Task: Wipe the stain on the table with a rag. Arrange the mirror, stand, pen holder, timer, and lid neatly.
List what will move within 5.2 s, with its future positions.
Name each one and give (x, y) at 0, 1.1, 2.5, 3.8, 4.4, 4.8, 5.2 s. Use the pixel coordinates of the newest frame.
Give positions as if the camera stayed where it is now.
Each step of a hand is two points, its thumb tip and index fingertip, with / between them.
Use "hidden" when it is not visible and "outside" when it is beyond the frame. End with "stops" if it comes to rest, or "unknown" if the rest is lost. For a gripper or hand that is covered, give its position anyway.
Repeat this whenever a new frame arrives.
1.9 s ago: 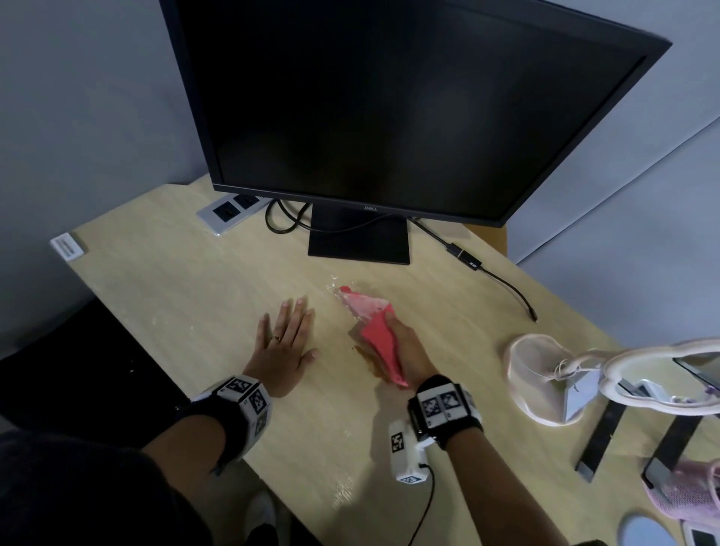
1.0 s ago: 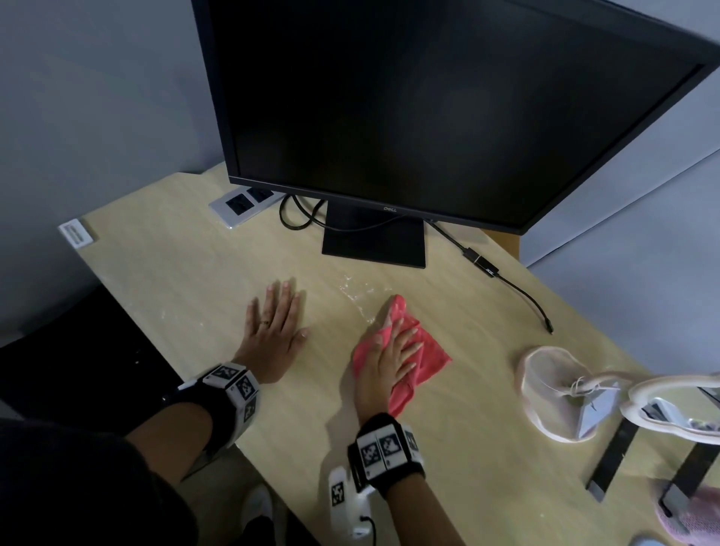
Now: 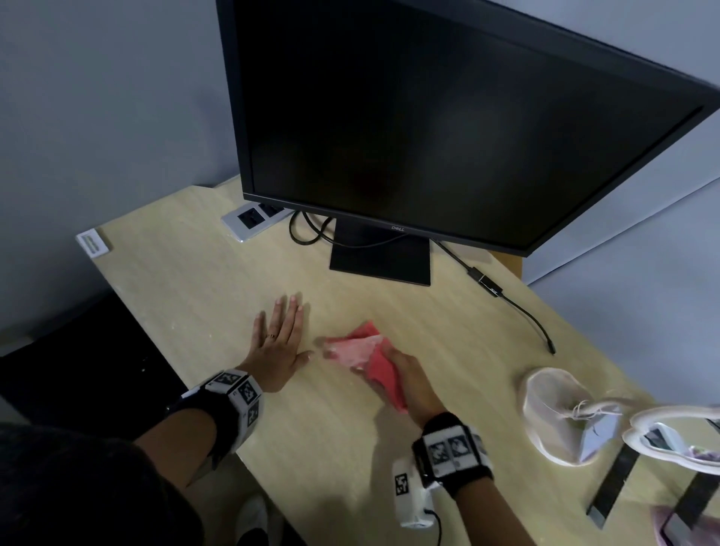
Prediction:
pink-red rag: (367, 356) (362, 383) outside stops
white flower-shaped mirror: (636, 428) (636, 428) (636, 428) (340, 302) (290, 290) (307, 326) (307, 326)
left hand: (314, 336)/(295, 319) (315, 333)/(302, 315) (594, 462)/(580, 431) (276, 287)/(289, 291) (258, 298)/(234, 282) (454, 402)/(444, 368) (689, 524)/(660, 485)
right hand: (378, 344)/(361, 355) (342, 401)/(331, 379) outside (466, 379)/(496, 342) (441, 395)/(482, 351) (687, 530)/outside outside

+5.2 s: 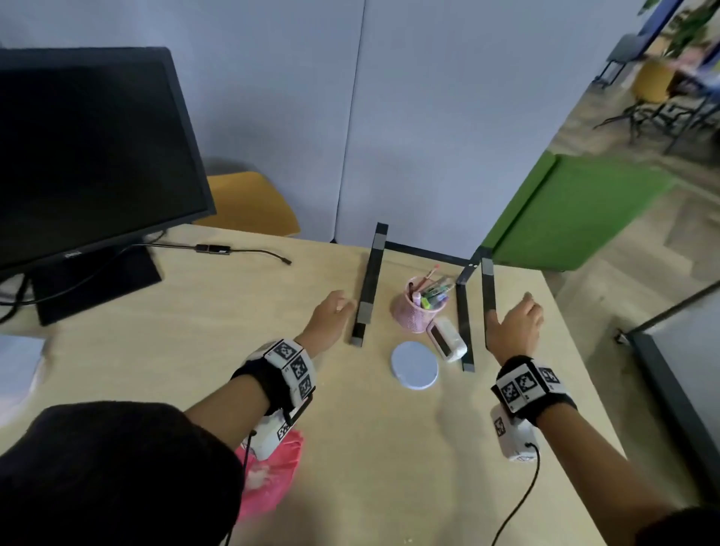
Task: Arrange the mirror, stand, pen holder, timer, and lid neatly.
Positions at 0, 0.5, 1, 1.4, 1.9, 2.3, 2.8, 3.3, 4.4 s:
black laptop stand: (425, 287) (426, 283) (434, 237) (355, 238) (311, 316) (308, 333) stops
pink mesh pen holder: (419, 305) (419, 305) (419, 305) (419, 305) (419, 305) (419, 305) (419, 305) (420, 304) (332, 222)
left hand: (351, 301)/(344, 293) (365, 309)/(375, 305) (361, 267)/(371, 266) (254, 279)/(262, 276) (208, 358)/(219, 353) (215, 383)/(221, 381) (230, 345)/(232, 309) (400, 341)/(386, 299) (337, 253)/(302, 193)
right hand: (492, 314)/(526, 298) (494, 314)/(485, 327) (518, 274)/(505, 288) (449, 274)/(434, 290) (385, 348)/(378, 358) (380, 377)/(372, 387) (416, 359)/(413, 374) (415, 310)/(462, 282) (306, 221)/(353, 159)

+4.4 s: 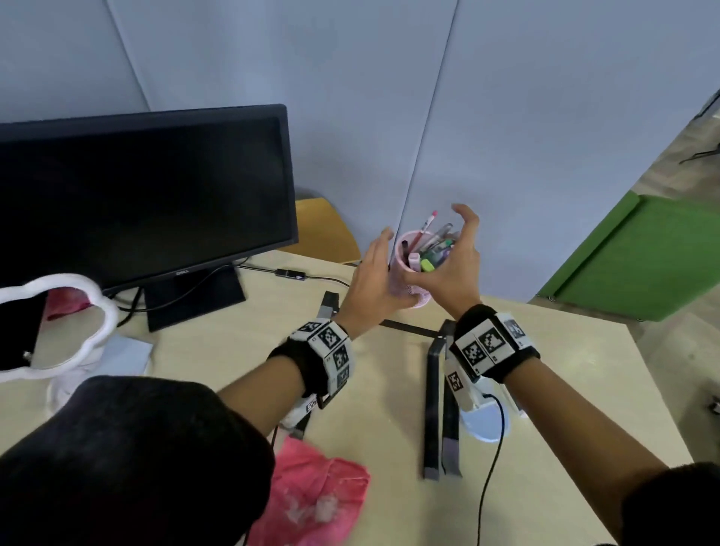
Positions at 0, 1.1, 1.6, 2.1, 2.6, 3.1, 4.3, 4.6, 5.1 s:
pink mesh pen holder: (421, 266) (230, 325) stops
white digital timer: (520, 389) (520, 389) (520, 389) (520, 389) (518, 386) (431, 270) (185, 362) (192, 369) (186, 373)
left hand: (425, 297)/(394, 236) (246, 326)/(216, 302) (273, 360)/(245, 360) (347, 338)/(336, 303) (341, 344)/(334, 304) (351, 324)/(334, 284) (169, 374)/(170, 357) (179, 385)/(177, 363) (250, 425)/(243, 383)
right hand: (401, 266)/(451, 210) (359, 358)/(380, 309) (394, 328)/(413, 293) (509, 380)/(537, 361) (525, 406)/(537, 402) (440, 288)/(451, 285) (287, 363)/(297, 320) (289, 361)/(297, 320) (359, 355)/(373, 324)

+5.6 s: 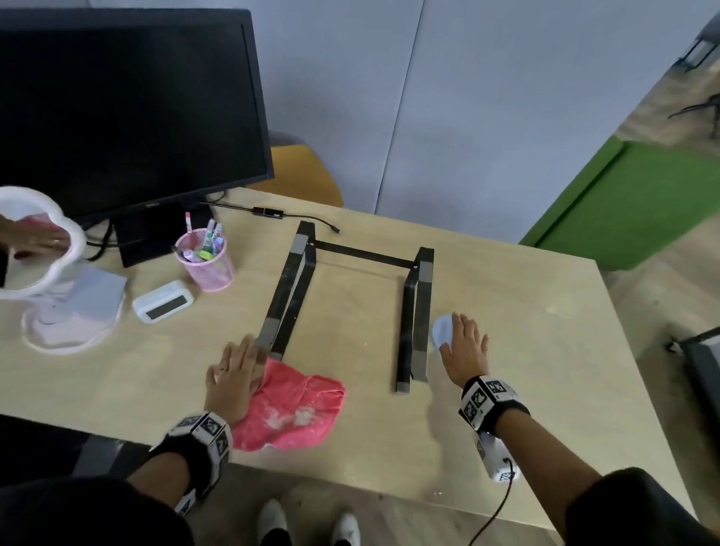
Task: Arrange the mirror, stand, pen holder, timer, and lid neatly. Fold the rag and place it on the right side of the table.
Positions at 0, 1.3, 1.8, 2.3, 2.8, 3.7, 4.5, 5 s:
pink-red rag: (290, 408) (290, 408) (290, 408) (290, 408) (290, 408) (296, 405) (333, 419) (337, 397)
round light blue lid: (446, 333) (318, 253) (220, 300) (213, 335) stops
left hand: (260, 373)/(251, 340) (223, 320)/(232, 333) (214, 302)/(210, 294) (203, 344)/(193, 336) (210, 355)/(180, 342) (267, 418)/(261, 412) (295, 437)/(295, 425) (310, 404)/(308, 392)
right hand: (446, 341)/(458, 314) (305, 274)/(330, 231) (213, 329)/(227, 275) (244, 345)/(261, 314) (243, 342)/(254, 296) (315, 428)/(321, 424) (374, 464)/(377, 427) (370, 410)/(374, 405)

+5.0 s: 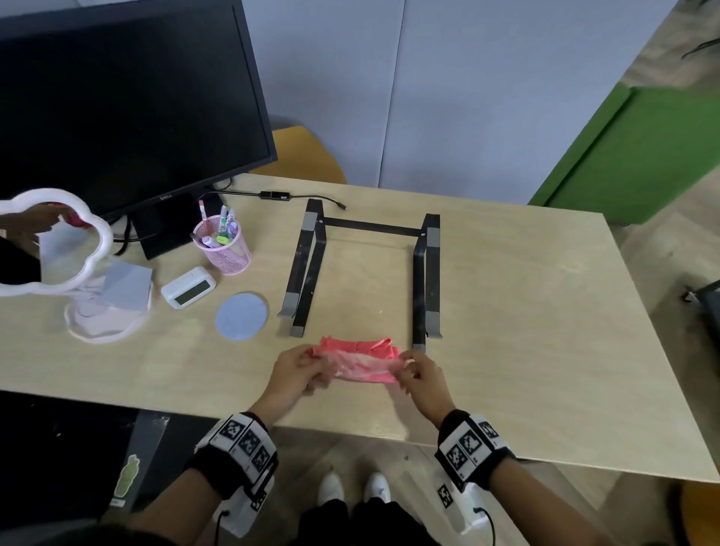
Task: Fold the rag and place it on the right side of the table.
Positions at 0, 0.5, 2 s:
pink-red rag: (359, 360) (355, 361) (605, 405)
left hand: (334, 367)/(331, 357) (348, 367)/(338, 363) (512, 413)/(520, 408)
right hand: (390, 369)/(394, 364) (372, 368)/(396, 364) (606, 412)/(629, 402)

